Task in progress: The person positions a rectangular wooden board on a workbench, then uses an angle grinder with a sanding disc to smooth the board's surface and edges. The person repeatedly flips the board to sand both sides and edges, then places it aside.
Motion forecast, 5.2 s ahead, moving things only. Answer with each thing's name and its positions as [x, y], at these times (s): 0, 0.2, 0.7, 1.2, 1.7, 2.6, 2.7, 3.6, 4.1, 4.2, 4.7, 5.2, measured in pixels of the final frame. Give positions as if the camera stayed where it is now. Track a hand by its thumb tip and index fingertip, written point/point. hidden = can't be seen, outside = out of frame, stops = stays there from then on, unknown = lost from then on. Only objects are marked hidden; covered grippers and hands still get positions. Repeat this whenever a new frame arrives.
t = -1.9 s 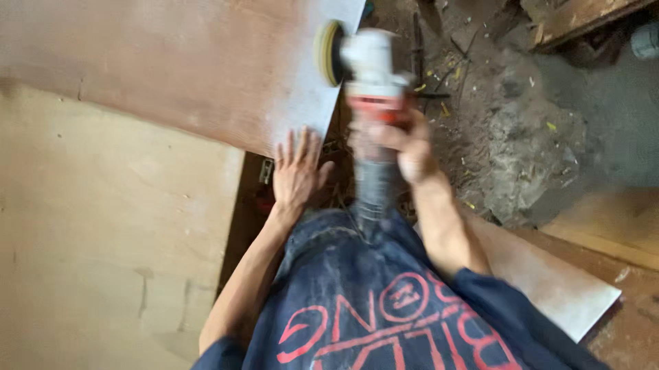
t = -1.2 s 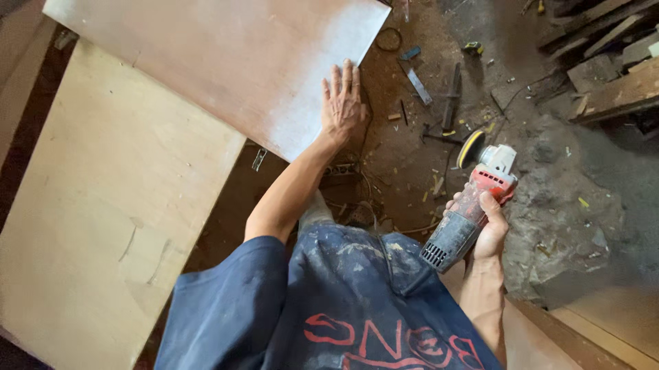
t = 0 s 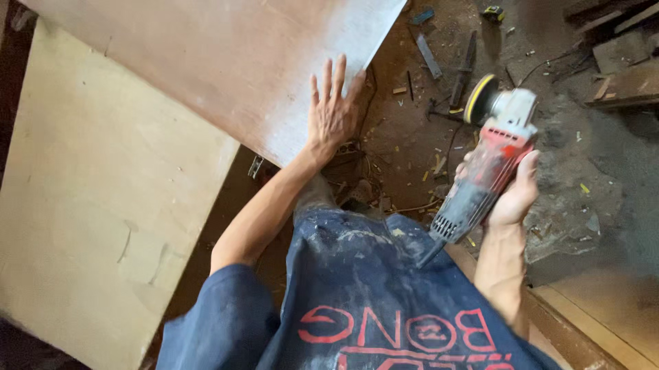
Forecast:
red and grey angle grinder: [489, 164] [479, 127] outside [446, 3] [403, 44] outside outside outside outside outside [381, 77] [262, 209]
left hand: [348, 101]/[361, 66] [348, 116]/[354, 81] [469, 110]/[439, 70] [517, 112]/[475, 105] [344, 114]/[325, 104] [407, 39]/outside [401, 39]/outside [416, 32]/outside [328, 156]/[292, 165] [329, 161]/[294, 174] [316, 191]/[296, 198] [302, 209]/[306, 207]
right hand: [541, 156]/[485, 141] [543, 133]/[480, 118] outside/[504, 13] [443, 53]/[445, 22] [414, 97]/[417, 60] [467, 9]/outside [465, 17]/outside outside outside outside [398, 29]/[360, 50] [292, 153]/[271, 157]

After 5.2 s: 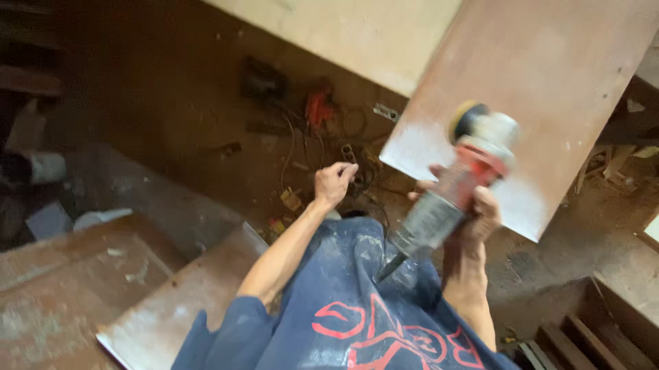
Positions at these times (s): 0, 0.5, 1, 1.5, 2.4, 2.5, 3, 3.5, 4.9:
red and grey angle grinder: [458, 183] outside outside outside outside stops
brown wooden board with whitish ends: [541, 87] [541, 87] [541, 87] [541, 87] [534, 80] [541, 70] [548, 68] [530, 92] [561, 48]
left hand: [353, 166]/[351, 169] [258, 163]/[261, 168] [269, 145]/[271, 152] [305, 112]/[308, 118] [465, 61]/[437, 47] [465, 52]/[437, 45] [461, 66]/[435, 60] [449, 148]/[424, 147] [474, 31]/[444, 42]
right hand: [481, 194]/[452, 161] [325, 0]/outside outside outside [648, 45]/[648, 53] [656, 38]/[647, 50] [658, 33]/[647, 45] [649, 36]/outside outside/[658, 43]

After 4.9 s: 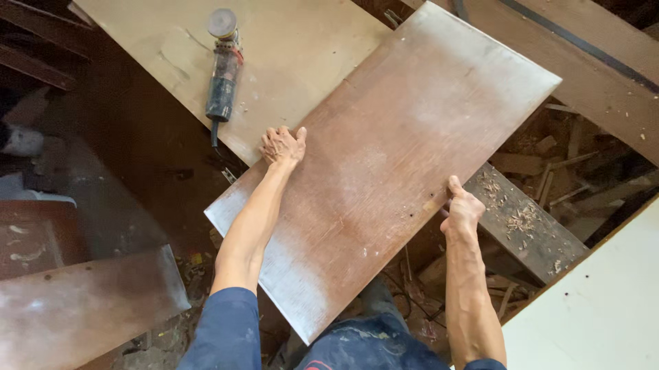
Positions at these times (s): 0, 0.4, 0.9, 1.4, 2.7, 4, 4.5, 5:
brown wooden board with whitish ends: [381, 164] [381, 167] [381, 162] [375, 158] [296, 347] outside [285, 317] [238, 310]
left hand: [302, 130]/[285, 132] [303, 128]/[284, 130] [306, 124]/[286, 126] [269, 109]/[252, 132] outside/[124, 357] outside/[156, 325] [216, 284]/[235, 277] [64, 284]/[95, 255]
right hand: [451, 178]/[448, 184] [448, 174]/[453, 167] [443, 178]/[455, 169] [430, 193]/[446, 181] [300, 341]/[302, 320] outside outside outside

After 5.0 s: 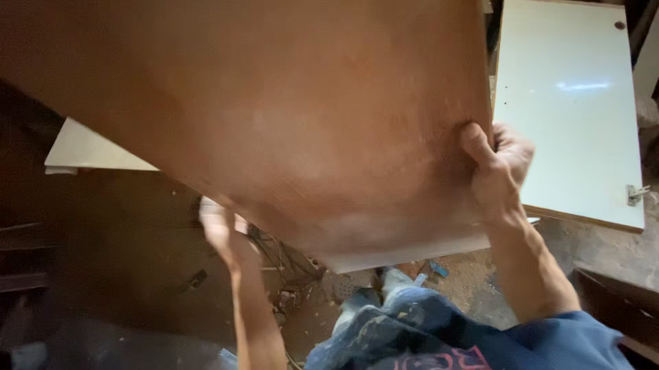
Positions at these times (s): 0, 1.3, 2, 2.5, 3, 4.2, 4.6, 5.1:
brown wooden board with whitish ends: [329, 118] [366, 148] [364, 151] [363, 156] [363, 156] [357, 231] [359, 238] [358, 246]
left hand: [223, 207]/[225, 200] [307, 158]/[294, 172] [305, 162]/[292, 182] [323, 165]/[296, 159] [337, 165]/[314, 152] [290, 276]/[293, 273] [283, 275]/[296, 274] [290, 276]/[294, 273]
right hand: [467, 134]/[469, 148] [415, 146]/[416, 161] [409, 151]/[414, 165] [356, 141]/[369, 119] [327, 108]/[339, 90] [347, 274]/[344, 261] [367, 308]/[358, 290] [314, 327]/[316, 314]

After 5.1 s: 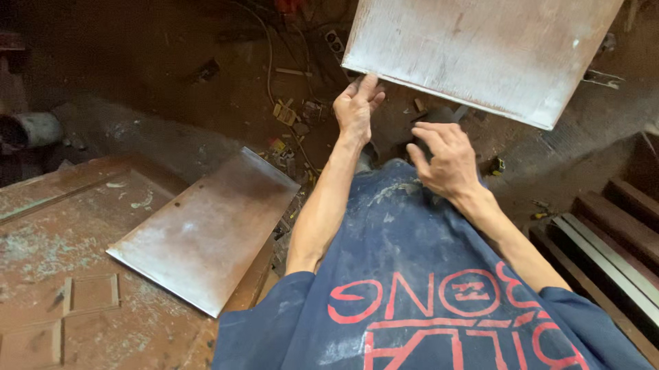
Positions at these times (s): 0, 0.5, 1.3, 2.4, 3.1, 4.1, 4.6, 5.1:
red and grey angle grinder: outside outside outside [423, 161] [331, 114] [324, 101] [320, 94] [319, 92]
brown wooden board with whitish ends: [479, 46] outside outside outside [395, 81] [388, 84] stops
left hand: [371, 76]/[372, 73] [313, 74]/[321, 78] outside [351, 223]/[370, 171] [333, 21]/[346, 43] [334, 15]/[351, 52] stops
right hand: [412, 147]/[419, 131] outside outside [397, 162]/[433, 160] [310, 124]/[344, 121] [304, 115]/[338, 111] [302, 110]/[335, 106] [300, 108]/[333, 109]

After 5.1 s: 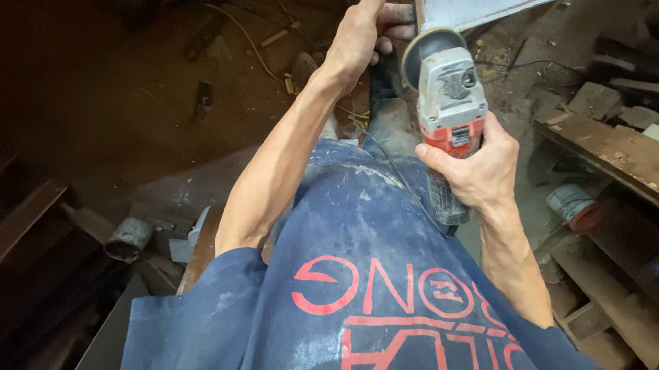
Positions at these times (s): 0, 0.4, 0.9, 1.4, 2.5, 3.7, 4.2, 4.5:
red and grey angle grinder: [451, 125] [473, 129] [460, 120] [520, 100] [410, 161] [441, 145] [475, 155] [451, 152]
brown wooden board with whitish ends: [468, 10] [467, 11] outside outside outside [512, 2] [510, 20] [499, 33]
left hand: outside/[413, 11] outside/[411, 15] [405, 30]/[403, 14] [371, 42]/[367, 19] outside [404, 13]/outside [412, 62]/[408, 45] [414, 39]/[417, 43]
right hand: [422, 148]/[453, 117] [438, 148]/[468, 116] [433, 139]/[469, 102] [484, 124]/[510, 96] [385, 163]/[418, 147] [415, 150]/[440, 132] [449, 158]/[472, 144] [425, 162]/[453, 136]

